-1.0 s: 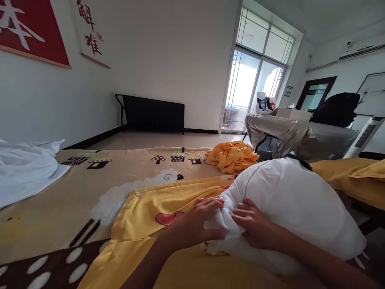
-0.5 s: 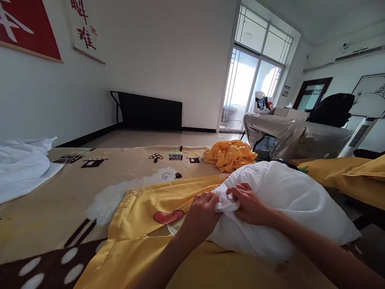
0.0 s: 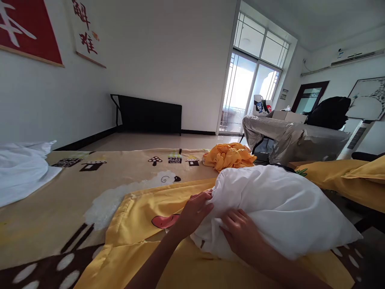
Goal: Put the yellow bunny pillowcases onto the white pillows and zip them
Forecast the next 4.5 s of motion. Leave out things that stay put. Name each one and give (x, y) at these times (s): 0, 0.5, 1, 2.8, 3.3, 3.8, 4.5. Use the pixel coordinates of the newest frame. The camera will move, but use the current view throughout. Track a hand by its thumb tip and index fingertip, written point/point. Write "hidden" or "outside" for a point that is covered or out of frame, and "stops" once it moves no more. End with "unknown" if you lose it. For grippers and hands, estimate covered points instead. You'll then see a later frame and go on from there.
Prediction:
white pillow: (274, 210) (277, 208) (279, 203) (270, 204) (271, 201) (276, 205) (273, 188)
yellow bunny pillowcase: (186, 257) (186, 257) (186, 257) (186, 257) (186, 257) (186, 257) (195, 250)
left hand: (214, 204)/(213, 204) (209, 209)/(211, 212) (209, 200)/(200, 184) (216, 208)/(213, 210) (216, 213)/(213, 215) (212, 203)/(210, 196) (235, 288)/(231, 249)
right hand: (226, 227)/(224, 232) (224, 204)/(216, 204) (240, 174)/(240, 161) (231, 240)/(211, 199) (240, 208)/(218, 176) (234, 203)/(227, 200) (244, 173)/(247, 174)

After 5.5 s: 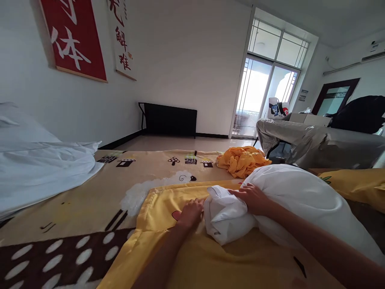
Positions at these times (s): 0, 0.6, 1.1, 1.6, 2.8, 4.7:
white pillow: (292, 205) (289, 208) (290, 211) (291, 214) (294, 211) (280, 204)
yellow bunny pillowcase: (208, 253) (184, 248) (211, 250) (211, 261) (223, 236) (189, 218)
left hand: (199, 213)/(204, 208) (199, 190)/(198, 198) (213, 201)/(216, 201) (233, 274)/(231, 260) (230, 193)/(223, 197) (228, 208)/(221, 217)
right hand: (239, 203)/(228, 191) (221, 220)/(219, 217) unknown

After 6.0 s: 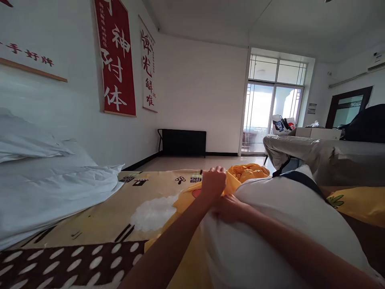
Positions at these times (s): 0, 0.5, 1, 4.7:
white pillow: (286, 229) (279, 235) (272, 238) (264, 207)
yellow bunny pillowcase: (189, 237) (197, 239) hidden (236, 224)
left hand: (222, 180)/(222, 177) (188, 204)/(186, 207) unknown
right hand: (214, 212)/(204, 201) (237, 194)/(235, 193) (255, 198)/(257, 198) (196, 222)/(195, 226)

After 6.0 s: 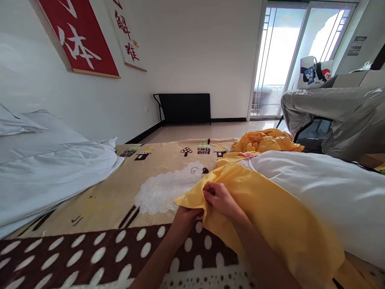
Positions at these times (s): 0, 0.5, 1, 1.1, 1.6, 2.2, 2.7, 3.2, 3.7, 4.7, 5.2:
left hand: (204, 208)/(203, 197) (196, 200)/(196, 192) (193, 198)/(193, 190) (194, 199)/(193, 192) (196, 202)/(198, 197) (197, 198)/(200, 196) (196, 200)/(197, 195) (195, 198)/(196, 194) (194, 199)/(195, 192) (193, 196)/(193, 198) (191, 195)/(194, 196)
right hand: (203, 193)/(204, 197) (200, 195)/(199, 201) (210, 210)/(210, 214) (212, 215)/(212, 218) (199, 197)/(205, 206) (199, 188)/(207, 195) (195, 191)/(203, 198) (194, 190)/(202, 198) (193, 195)/(200, 201) (196, 197)/(197, 205) (196, 198)/(196, 207)

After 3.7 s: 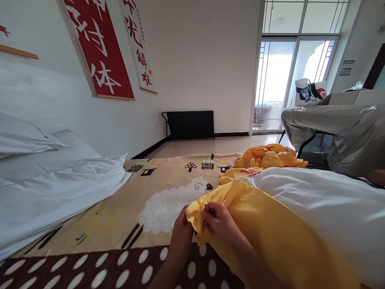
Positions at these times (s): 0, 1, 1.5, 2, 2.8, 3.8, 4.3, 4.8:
white pillow: (318, 214) (318, 214) (318, 214) (318, 214) (318, 214) (318, 214) (326, 222) (331, 230)
yellow bunny pillowcase: (271, 233) (269, 233) (270, 236) (244, 242) (236, 255) (251, 235) (238, 237) (248, 240)
right hand: (199, 213)/(206, 219) (202, 215)/(203, 223) (202, 215)/(202, 225) (251, 204)/(253, 203) outside (287, 210)/(288, 210) (253, 206)/(254, 203) (268, 198)/(268, 199)

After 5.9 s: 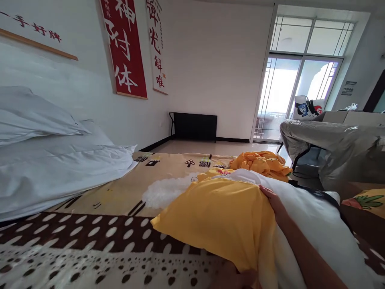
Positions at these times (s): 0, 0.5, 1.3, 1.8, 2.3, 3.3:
white pillow: (292, 225) (293, 228) (296, 225) (297, 223) (312, 238) (300, 243)
yellow bunny pillowcase: (223, 221) (220, 222) (214, 216) (222, 217) (226, 210) (216, 234)
left hand: (257, 276)/(255, 270) (254, 276)/(249, 275) (267, 246)/(270, 244) (184, 194)/(179, 202) (184, 183)/(182, 188) (182, 189)/(177, 195)
right hand: (257, 188)/(256, 187) (255, 195)/(248, 194) (250, 206)/(247, 203) (254, 193)/(246, 190) (261, 197)/(263, 196) (271, 280)/(270, 272)

